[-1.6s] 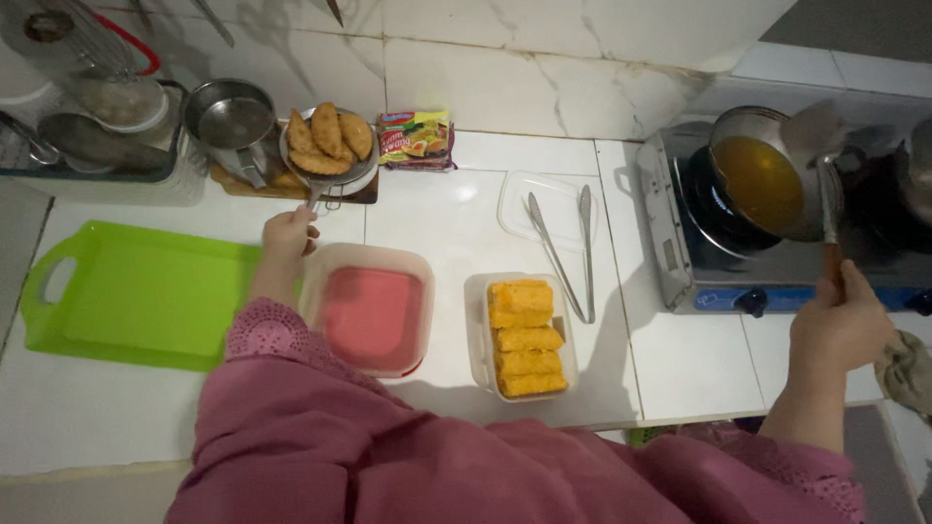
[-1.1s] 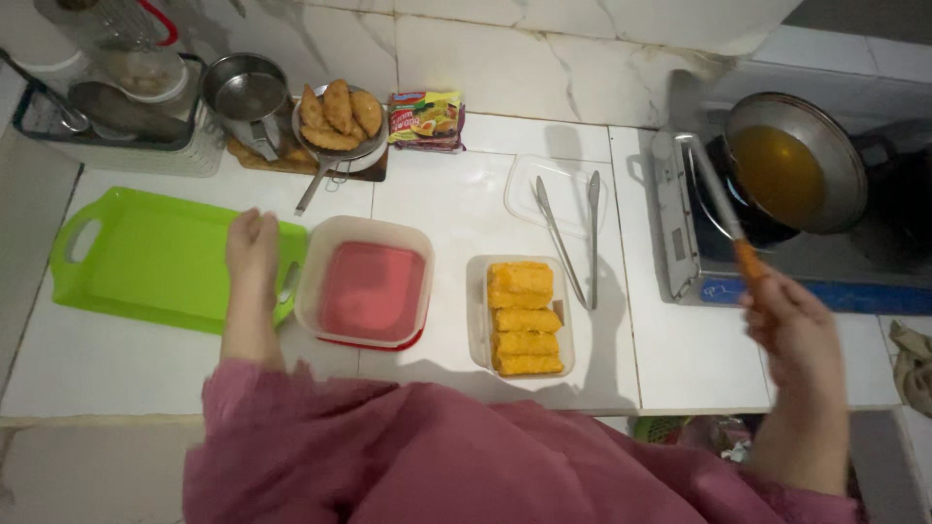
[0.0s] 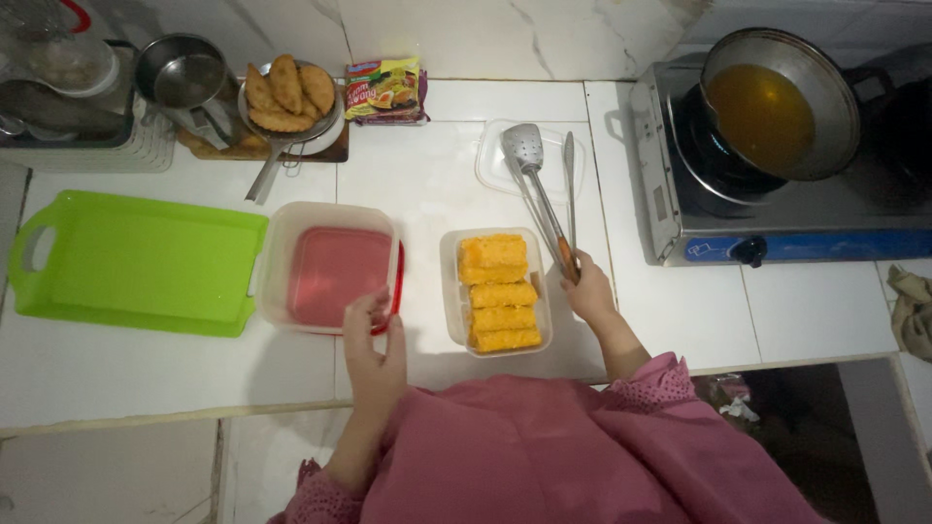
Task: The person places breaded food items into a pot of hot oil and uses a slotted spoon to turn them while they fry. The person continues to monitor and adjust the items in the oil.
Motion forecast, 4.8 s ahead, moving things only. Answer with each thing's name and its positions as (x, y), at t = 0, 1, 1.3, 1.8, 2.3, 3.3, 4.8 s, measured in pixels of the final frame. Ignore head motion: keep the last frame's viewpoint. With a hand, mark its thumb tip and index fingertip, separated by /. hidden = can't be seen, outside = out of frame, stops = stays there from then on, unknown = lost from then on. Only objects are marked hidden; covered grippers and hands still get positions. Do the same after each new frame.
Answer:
orange breaded roll: (492, 252) (491, 255) (503, 244) (826, 113) (779, 148) (774, 102) (774, 102)
orange breaded roll: (494, 272) (494, 272) (494, 272) (494, 272) (494, 272) (489, 268) (766, 134)
left hand: (395, 319)/(383, 296) (424, 328)/(419, 299) (446, 316)/(439, 289) (515, 291)/(504, 264) (493, 301)/(478, 276) (420, 344)/(405, 313) (478, 309)/(463, 282)
right hand: (564, 280)/(576, 249) (498, 268)/(507, 244) (515, 250)/(520, 231) (829, 128)/(853, 97) (787, 148)/(775, 132) (511, 277)/(514, 247) (770, 134)/(781, 111)

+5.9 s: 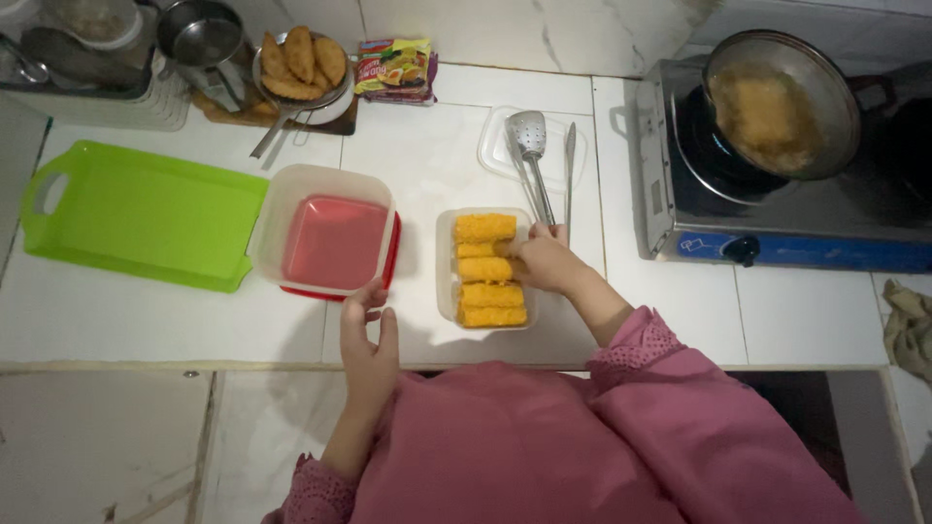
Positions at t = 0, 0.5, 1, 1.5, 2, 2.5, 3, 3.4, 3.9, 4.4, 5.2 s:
orange breaded roll: (486, 269) (472, 262) (583, 182) (766, 130) hidden hidden hidden hidden hidden hidden hidden
orange breaded roll: (491, 295) (491, 295) (491, 295) (491, 295) (491, 295) (488, 293) (476, 279) (526, 236) (844, 147) (792, 145) hidden
left hand: (389, 311)/(377, 282) (392, 309)/(381, 281) (426, 304)/(416, 279) (460, 297)/(448, 270) (438, 306)/(423, 280) (396, 311)/(382, 281) (389, 305)/(379, 276) (421, 291)/(412, 264) (487, 281)/(477, 255) (473, 291)/(459, 267) (402, 319)/(389, 289)
right hand: (514, 274)/(502, 256) (481, 270)/(486, 252) (607, 192)/(606, 172) (775, 127)/(783, 110) (716, 128)/(723, 110) (514, 298)/(499, 282) (490, 279)/(490, 264) (539, 242)/(535, 226) (861, 157)/(872, 132) (819, 149)/(810, 138) (499, 243)/(510, 211)

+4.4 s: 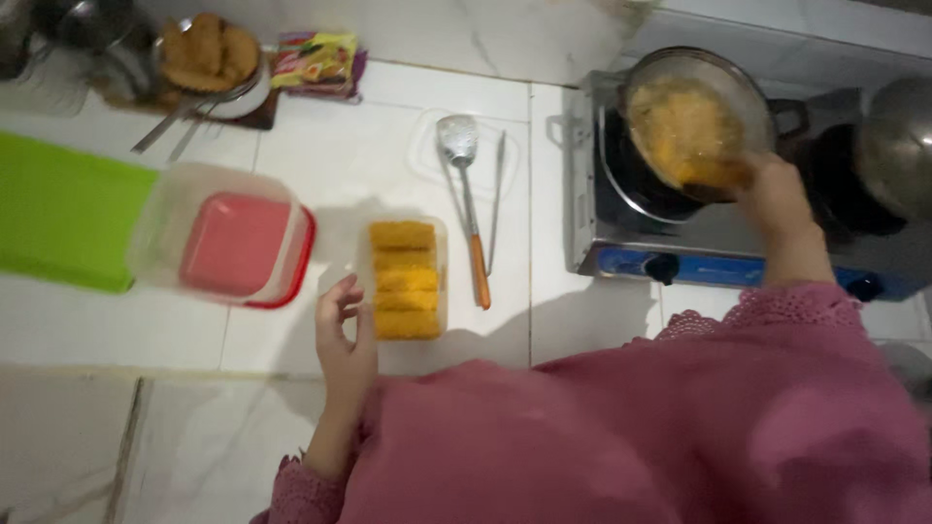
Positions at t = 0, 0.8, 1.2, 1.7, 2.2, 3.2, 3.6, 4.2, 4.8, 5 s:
orange breaded roll: (402, 236) (404, 236) (399, 237) (396, 236) (403, 231) (383, 240) stops
left hand: (365, 306)/(351, 281) (285, 333)/(272, 301) (254, 341)/(244, 308) (256, 332)/(247, 301) (265, 328)/(257, 298) (275, 329)/(266, 298) (270, 331)/(262, 299) stops
right hand: (740, 179)/(733, 167) (422, 251)/(436, 220) (411, 242)/(433, 214) (408, 245)/(421, 223) (418, 232)/(427, 218) (406, 241)/(410, 219) (406, 257)/(406, 230) (410, 242)/(411, 225) (412, 245)/(409, 230) (410, 253)/(406, 234)

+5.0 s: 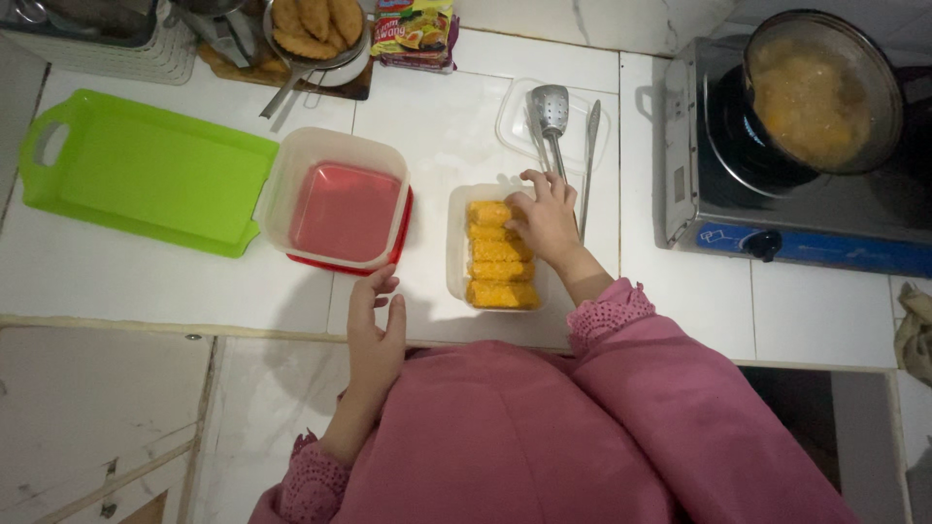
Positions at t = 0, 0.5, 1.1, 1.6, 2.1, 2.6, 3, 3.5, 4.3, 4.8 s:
orange breaded roll: (495, 213) (497, 209) (497, 211) (505, 215) (511, 225) (511, 225) (507, 226) (506, 224) stops
left hand: (400, 300)/(392, 269) (396, 301)/(389, 269) (399, 302)/(392, 270) (407, 303)/(401, 272) (426, 304)/(422, 272) (431, 306)/(427, 276) (423, 309)/(418, 278) (416, 308)/(410, 277) stops
right hand: (511, 226)/(510, 207) (513, 216)/(514, 194) (510, 236)/(503, 202) (512, 240)/(510, 207) (516, 319)/(513, 292) (509, 318)/(507, 294) (529, 245)/(526, 211) (523, 242)/(523, 209) (515, 224)/(516, 209) (520, 230)/(522, 205)

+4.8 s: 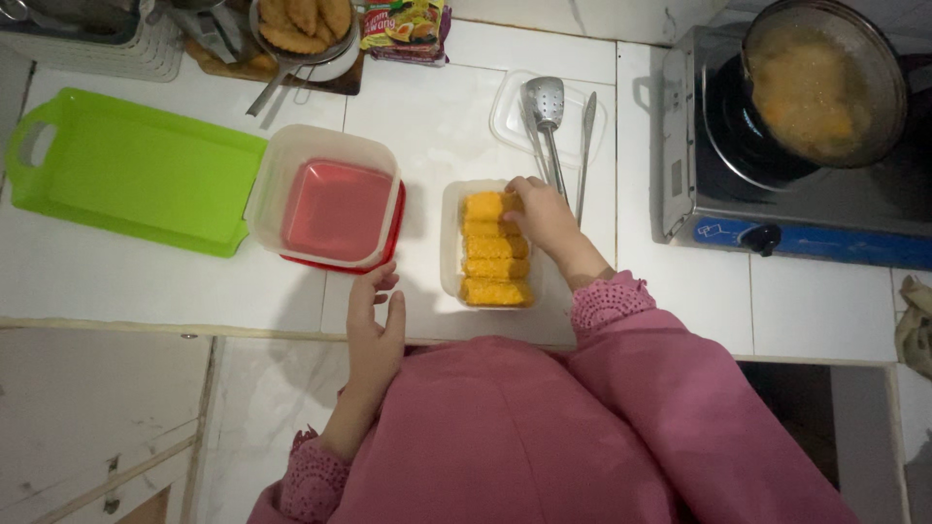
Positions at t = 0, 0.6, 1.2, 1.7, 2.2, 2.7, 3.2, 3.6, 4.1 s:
slotted metal spatula with wooden handle: (556, 167) (556, 167) (556, 167) (563, 173) (582, 165) (635, 131) outside outside outside
left hand: (399, 297)/(392, 265) (401, 297)/(396, 267) (426, 292)/(423, 261) (445, 284)/(445, 254) (472, 282)/(470, 258) (507, 275)/(507, 256) (570, 259)/(568, 234) (595, 260)/(592, 231) (559, 244)/(552, 213)
right hand: (510, 216)/(511, 191) (512, 268)/(496, 257) (500, 288)/(505, 278) (557, 244)/(590, 224) (580, 228)/(589, 217) (635, 210)/(640, 201) outside outside outside

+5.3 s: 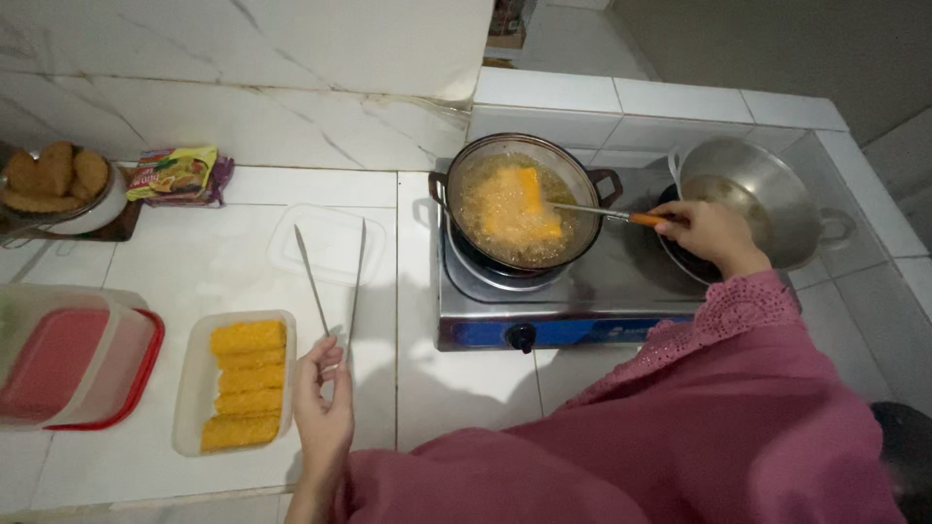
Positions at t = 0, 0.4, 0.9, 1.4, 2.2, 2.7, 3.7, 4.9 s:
slotted metal spatula with wooden handle: (604, 213) (608, 212) (619, 215) (624, 215) (566, 218) (626, 213) (574, 255) (593, 258)
left hand: (342, 365)/(331, 338) (335, 363)/(325, 336) (334, 359)/(323, 332) (326, 361)/(317, 334) (304, 372)/(295, 345) (293, 380)/(286, 353) (280, 379)/(273, 351) (303, 382)/(298, 355)
right hand: (656, 228)/(657, 214) (663, 232)/(665, 219) (678, 236)/(678, 225) (686, 241)/(689, 228) (622, 237)/(623, 224) (673, 240)/(701, 243) (609, 282)/(621, 275) (640, 284)/(649, 273)

